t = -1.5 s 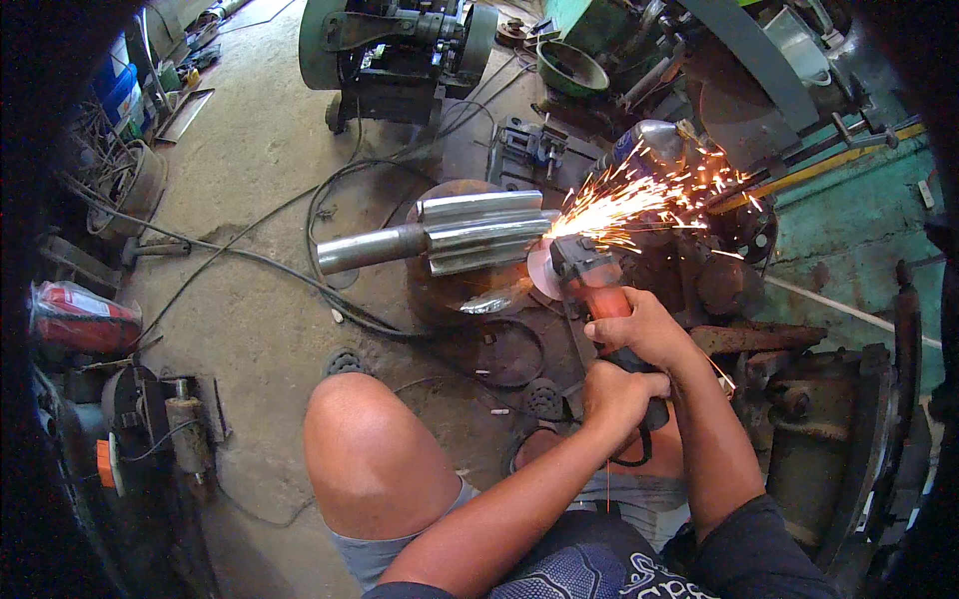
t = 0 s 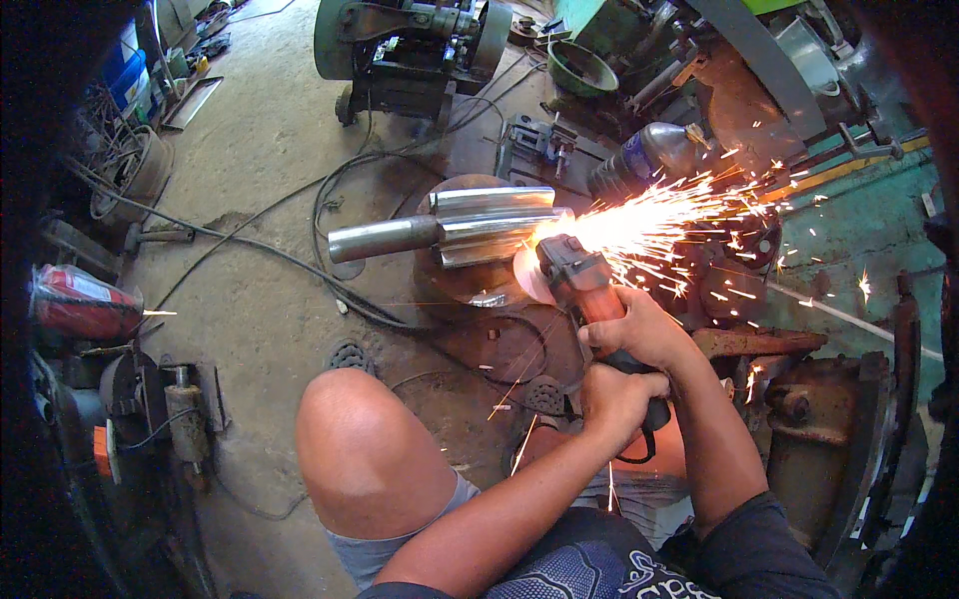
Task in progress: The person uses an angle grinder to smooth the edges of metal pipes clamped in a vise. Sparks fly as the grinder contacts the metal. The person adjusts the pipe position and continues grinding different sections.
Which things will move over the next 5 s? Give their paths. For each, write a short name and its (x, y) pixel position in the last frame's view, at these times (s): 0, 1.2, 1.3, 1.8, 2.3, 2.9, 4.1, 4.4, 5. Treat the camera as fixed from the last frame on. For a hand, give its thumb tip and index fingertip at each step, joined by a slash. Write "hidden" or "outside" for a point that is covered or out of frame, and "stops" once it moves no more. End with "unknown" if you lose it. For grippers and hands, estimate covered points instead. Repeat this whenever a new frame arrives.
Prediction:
red and black angle grinder: (598, 304) (586, 304) (584, 302) (598, 302) (586, 302) (599, 304) (550, 306) (508, 310) (592, 302)
left hand: (659, 385)/(645, 381) (652, 384)/(635, 381) (652, 385)/(633, 383) (659, 386)/(644, 385) (653, 384)/(637, 385) (658, 387)/(643, 389) (640, 371)/(622, 371) (607, 376)/(586, 373) (660, 377)/(644, 375)
right hand: (581, 339)/(585, 315) (569, 339)/(574, 314) (567, 337)/(571, 310) (579, 333)/(583, 313) (568, 334)/(572, 311) (577, 331)/(581, 312) (538, 346)/(537, 311) (496, 355)/(504, 322) (575, 333)/(578, 310)

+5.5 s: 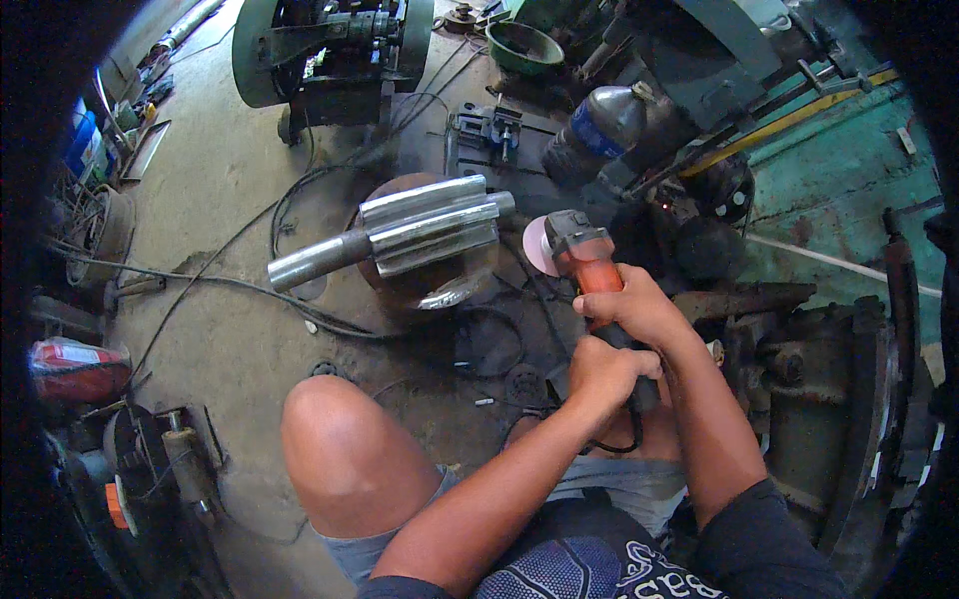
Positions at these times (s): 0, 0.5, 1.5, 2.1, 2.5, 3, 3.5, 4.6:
red and black angle grinder: (598, 282) (572, 282) (573, 280) (569, 283) (573, 281) (569, 282) (568, 282) (588, 289)
left hand: (647, 366)/(629, 367) (639, 366)/(620, 369) (641, 359)/(626, 362) (643, 359)/(625, 356) (645, 356)/(629, 358) (641, 357)/(625, 359) (642, 357)/(626, 359) (642, 360)/(589, 354)
right hand: (577, 308)/(584, 292) (551, 311)/(557, 294) (550, 311)/(557, 290) (552, 318)/(558, 293) (551, 315)/(558, 293) (552, 314)/(556, 289) (550, 317)/(554, 293) (575, 294)/(570, 298)

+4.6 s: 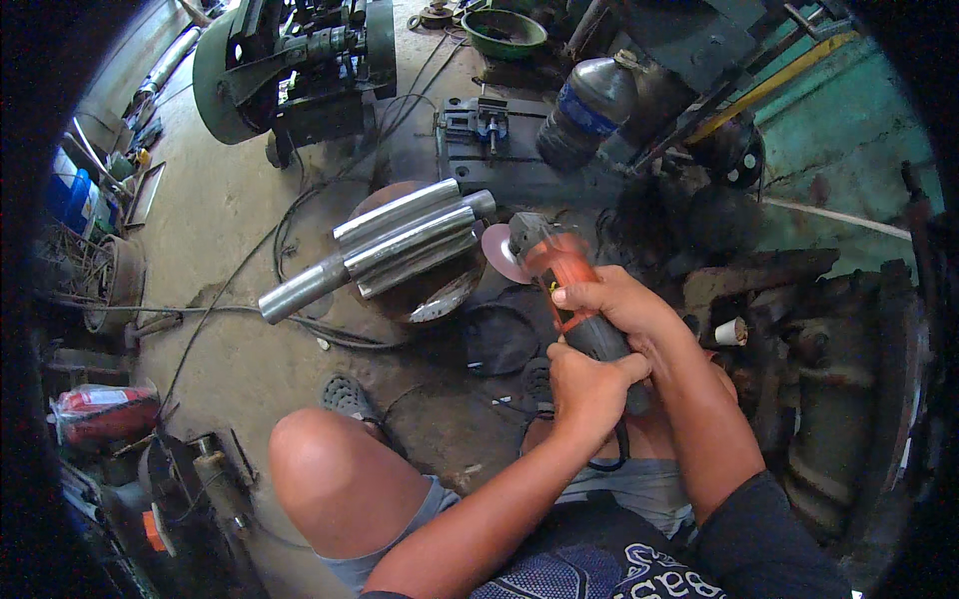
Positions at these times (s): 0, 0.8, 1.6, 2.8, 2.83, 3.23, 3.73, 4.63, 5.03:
red and black angle grinder: (574, 288) (560, 287) (565, 292) (554, 293) (553, 293) (550, 288) (569, 295) (533, 292) (504, 298)
left hand: (639, 360)/(585, 354) (627, 351)/(575, 347) (631, 376)/(578, 362) (606, 362)/(564, 357) (606, 362)/(563, 357) (604, 354)/(566, 358) (615, 382)/(588, 373) (612, 374)/(565, 362) (604, 374)/(562, 364)
right hand: (555, 297)/(555, 299) (543, 281)/(543, 290) (544, 319)/(547, 308) (540, 277)/(537, 297) (540, 277)/(537, 297) (537, 274)/(534, 296) (547, 306)/(553, 311) (505, 327)/(518, 308) (484, 345)/(492, 316)

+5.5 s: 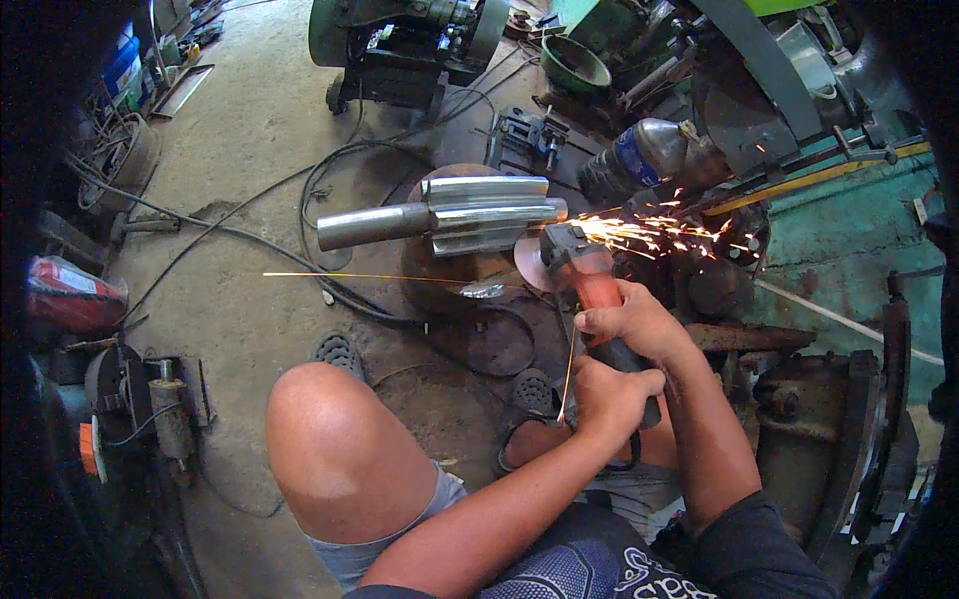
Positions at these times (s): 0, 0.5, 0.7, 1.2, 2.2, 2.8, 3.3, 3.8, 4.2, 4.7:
red and black angle grinder: (596, 295) (599, 293) (597, 291) (606, 289) (599, 294) (548, 293) (567, 290) (556, 290) (529, 291) (550, 292)
left hand: (654, 377)/(606, 366) (660, 375)/(615, 362) (663, 372)/(619, 356) (664, 374)/(615, 359) (659, 375)/(613, 362) (627, 369)/(600, 356) (644, 371)/(599, 360) (631, 370)/(607, 367) (618, 368)/(593, 365) (629, 369)/(608, 357)
right hand: (576, 322)/(582, 307) (577, 324)/(582, 303) (579, 323)/(582, 301) (586, 316)/(590, 301) (580, 321)/(584, 302) (527, 334)/(532, 305) (546, 331)/(546, 301) (540, 333)/(540, 304) (510, 340)/(512, 305) (527, 335)/(532, 305)

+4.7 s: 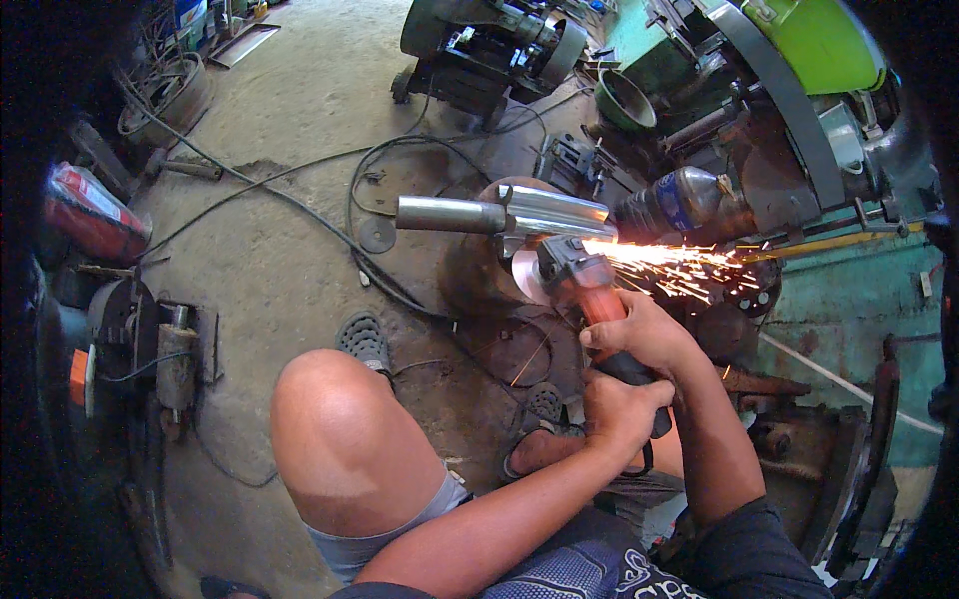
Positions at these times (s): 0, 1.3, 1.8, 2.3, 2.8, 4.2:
red and black angle grinder: (601, 307) (628, 315) (576, 315) (585, 316) (594, 316) (580, 310)
left hand: (657, 386)/(639, 374) (666, 401)/(645, 388) (647, 391)/(628, 378) (650, 390)/(630, 372) (648, 392)/(619, 374) (652, 381)/(601, 360)
right hand: (581, 341)/(583, 316) (607, 341)/(608, 323) (565, 349)/(572, 316) (575, 351)/(577, 325) (581, 350)/(579, 321) (571, 349)/(569, 314)

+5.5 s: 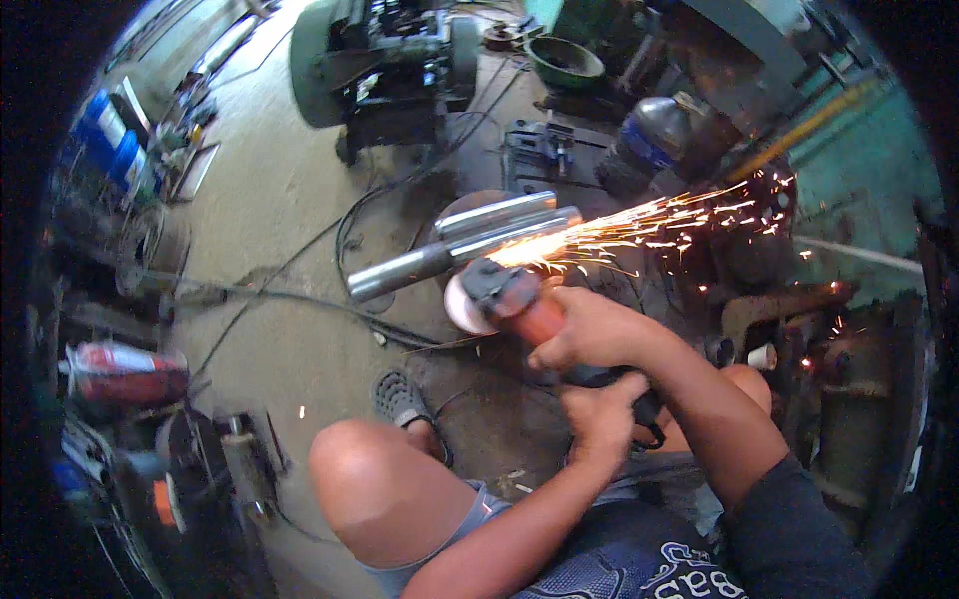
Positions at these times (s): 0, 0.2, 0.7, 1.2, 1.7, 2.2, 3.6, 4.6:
red and black angle grinder: (539, 320) (529, 327) (596, 308) (552, 322) (597, 311) (612, 301) (591, 302) (617, 303)
left hand: (642, 372)/(605, 362) (635, 379)/(600, 360) (666, 380)/(643, 363) (642, 388)/(616, 366) (670, 375)/(626, 352) (686, 364)/(628, 359) (675, 362)/(645, 356) (683, 382)/(660, 364)
right hand: (536, 366)/(541, 328) (533, 369)/(538, 332) (590, 344)/(598, 321) (551, 359)/(561, 324) (585, 345)/(587, 315) (596, 339)/(594, 310) (578, 348)/(582, 313) (601, 334)/(606, 318)

